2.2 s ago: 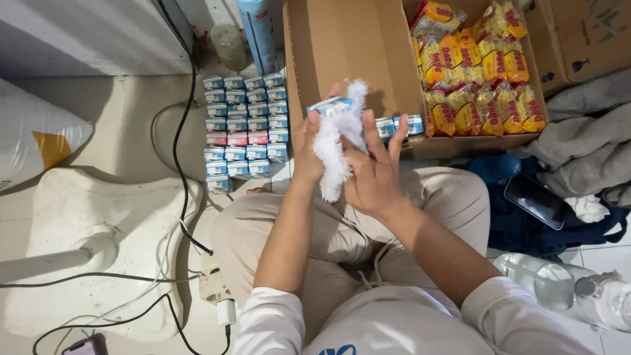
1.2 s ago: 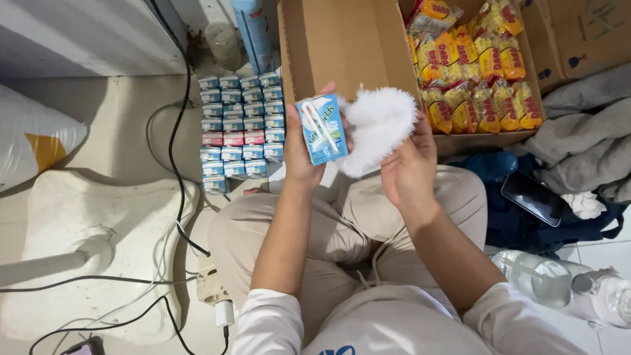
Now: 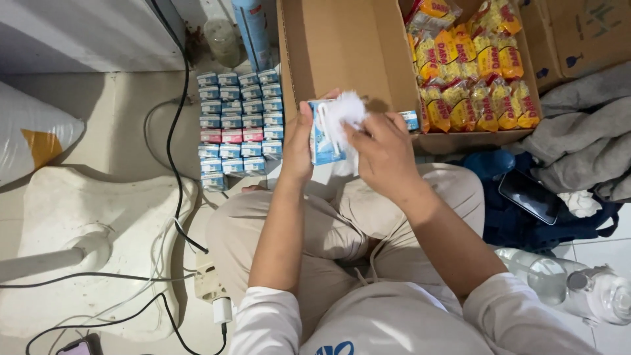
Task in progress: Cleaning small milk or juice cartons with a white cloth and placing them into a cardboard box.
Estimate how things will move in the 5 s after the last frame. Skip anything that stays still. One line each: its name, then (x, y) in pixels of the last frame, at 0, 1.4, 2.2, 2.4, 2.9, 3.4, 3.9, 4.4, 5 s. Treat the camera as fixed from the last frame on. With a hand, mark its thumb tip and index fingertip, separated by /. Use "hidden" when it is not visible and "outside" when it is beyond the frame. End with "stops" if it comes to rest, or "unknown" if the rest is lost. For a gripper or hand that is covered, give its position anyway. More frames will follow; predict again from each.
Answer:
small blue milk carton: (326, 132) (314, 126) (317, 130) (313, 124) (321, 131) (318, 125) (323, 126) (318, 121) (319, 111)
fluffy white cloth: (346, 120) (336, 137) (344, 112) (339, 148) (346, 138) (346, 142) (346, 139) (346, 157) (332, 146)
left hand: (304, 102)/(339, 98) (283, 95)/(323, 95) (288, 103)/(318, 111) (283, 95)/(321, 94) (293, 97)/(332, 97) (287, 96)/(328, 93) (291, 95)/(333, 92) (286, 96)/(322, 88) (297, 102)/(322, 85)
right hand: (359, 136)/(339, 130) (355, 149)/(344, 148) (360, 128)/(338, 106) (359, 147)/(342, 149) (357, 140)/(337, 133) (362, 148)/(338, 144) (362, 146)/(339, 132) (362, 163)/(338, 156) (343, 166)/(335, 146)

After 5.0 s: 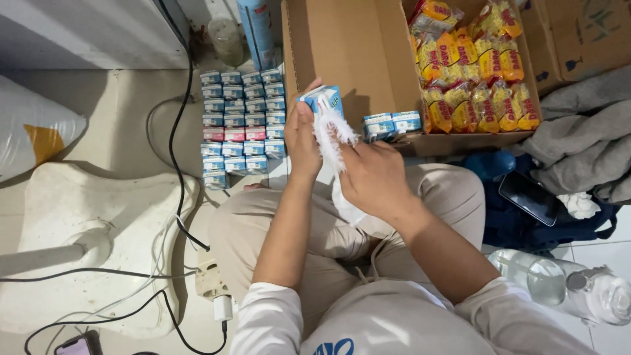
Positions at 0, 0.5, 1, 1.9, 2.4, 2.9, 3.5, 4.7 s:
small blue milk carton: (322, 110) (319, 112) (321, 111) (337, 133) (331, 139) (334, 139) (343, 146) (348, 143)
fluffy white cloth: (334, 146) (330, 152) (327, 146) (360, 107) (340, 119) (347, 121) (361, 132) (367, 125)
left hand: (300, 102)/(325, 85) (290, 105)/(322, 85) (293, 102)/(323, 86) (355, 145)/(338, 117) (350, 148)/(335, 119) (359, 145)/(342, 124) (364, 157)/(345, 138) (359, 159)/(349, 131)
right hand: (345, 165)/(338, 146) (345, 177)/(341, 167) (345, 172)/(338, 165) (367, 124)/(348, 109) (353, 135)/(332, 121) (353, 136)/(342, 123) (347, 168)/(356, 132) (382, 151)/(369, 121)

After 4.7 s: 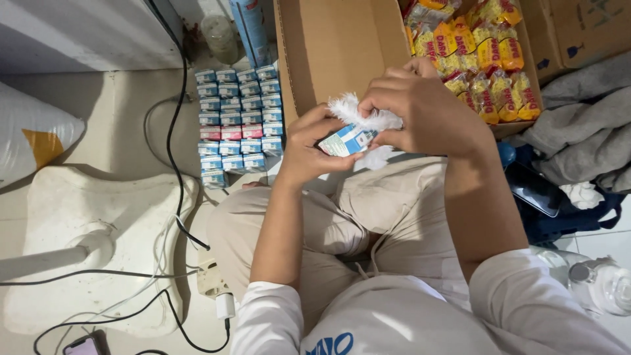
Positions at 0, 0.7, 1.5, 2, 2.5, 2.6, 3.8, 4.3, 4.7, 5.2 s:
small blue milk carton: (346, 139) (345, 140) (341, 135) (327, 123) (328, 119) (325, 118) (317, 116) (315, 116) (306, 115) (311, 116)
fluffy white cloth: (365, 120) (366, 124) (369, 122) (382, 107) (352, 95) (351, 95) (352, 121) (338, 103) (338, 125) (339, 127)
left hand: (357, 155)/(347, 127) (357, 158)/(347, 130) (350, 155)/(343, 123) (322, 127)/(321, 103) (300, 100)/(325, 96) (297, 99)/(323, 96) (303, 110)/(313, 90) (296, 110)/(311, 90) (281, 102)/(301, 97) (285, 98)/(306, 96)
right hand: (380, 146)/(367, 117) (382, 150)/(363, 122) (386, 129)/(364, 112) (400, 90)/(394, 71) (346, 102)/(346, 94) (349, 105)/(346, 98) (348, 122)/(346, 112) (342, 122)/(333, 121) (342, 144)/(333, 146) (341, 142)/(329, 147)

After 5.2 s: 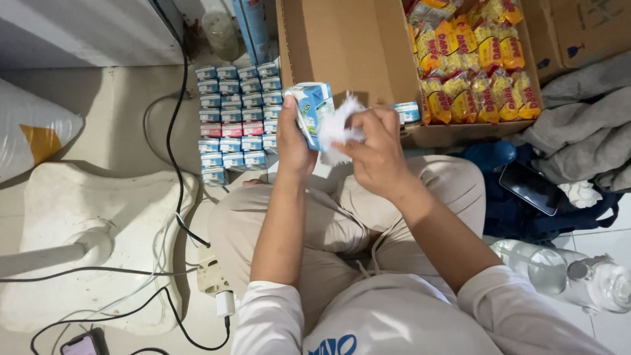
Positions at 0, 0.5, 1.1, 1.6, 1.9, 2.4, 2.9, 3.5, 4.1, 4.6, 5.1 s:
small blue milk carton: (312, 115) (314, 117) (316, 118) (315, 118) (316, 117) (318, 117) (320, 118) (318, 116) (306, 111) (326, 118) (327, 122)
fluffy white cloth: (340, 126) (339, 120) (338, 107) (340, 137) (340, 111) (340, 118) (349, 111) (340, 127) (335, 139) (351, 105) (356, 98)
left hand: (285, 97)/(307, 95) (289, 96)/(311, 98) (292, 97)/(314, 97) (292, 98)/(312, 99) (296, 97)/(315, 99) (297, 93)/(315, 97) (294, 90)/(317, 93) (293, 90)/(315, 91) (275, 87)/(306, 85) (296, 93)/(324, 90) (298, 94)/(324, 95)
right hand: (342, 141)/(330, 146) (344, 134)/(329, 140) (344, 122)/(324, 128) (348, 154)/(334, 157) (345, 135)/(331, 133) (345, 137)/(337, 137) (349, 130)/(343, 127) (349, 140)/(337, 137) (349, 148)/(333, 155) (361, 126)/(345, 120) (365, 118)/(349, 107)

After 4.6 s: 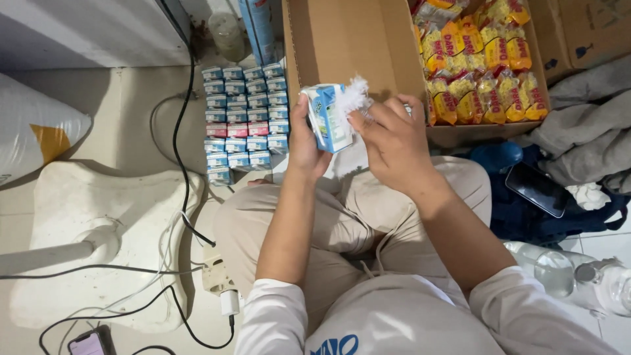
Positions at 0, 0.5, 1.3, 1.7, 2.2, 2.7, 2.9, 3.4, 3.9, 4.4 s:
small blue milk carton: (327, 117) (328, 121) (321, 115) (329, 121) (314, 115) (315, 117) (311, 119) (319, 123) (311, 121) (320, 116)
fluffy white cloth: (353, 105) (358, 97) (342, 148) (347, 115) (345, 145) (341, 132) (343, 146) (340, 131) (367, 151) (370, 138)
left hand: (298, 92)/(326, 89) (300, 93)/(325, 95) (291, 92)/(315, 92) (302, 99)/(323, 96) (283, 99)/(307, 90) (283, 101)/(311, 92) (280, 102)/(305, 93) (291, 98)/(315, 99) (268, 109)/(315, 98) (303, 109)/(321, 96)
right hand: (363, 126)/(346, 120) (366, 117)/(351, 106) (354, 150)/(334, 140) (359, 133)/(339, 124) (359, 149)/(337, 144) (358, 144)/(331, 134) (363, 157)/(332, 150) (356, 144)/(334, 136) (388, 136)/(388, 117) (390, 129)/(402, 119)

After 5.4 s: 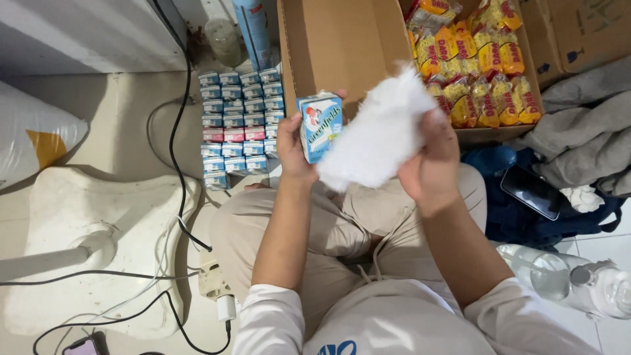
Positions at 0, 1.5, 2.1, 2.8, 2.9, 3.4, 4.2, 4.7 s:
fluffy white cloth: (380, 131) (335, 120) (329, 134) (334, 127) (332, 122) (321, 122) (330, 129) (315, 103)
left hand: (296, 116)/(329, 93) (304, 110)/(337, 109) (297, 106)/(320, 109) (263, 135)/(286, 133) (260, 138)/(285, 136) (259, 144)/(283, 140) (277, 123)/(306, 116) (287, 110)/(316, 102)
right hand: (431, 113)/(412, 97) (337, 159)/(308, 147) (318, 160)/(313, 119) (342, 173)/(311, 154) (332, 172)/(308, 146) (308, 163)/(308, 115) (332, 140)/(324, 103) (322, 147)/(299, 104)

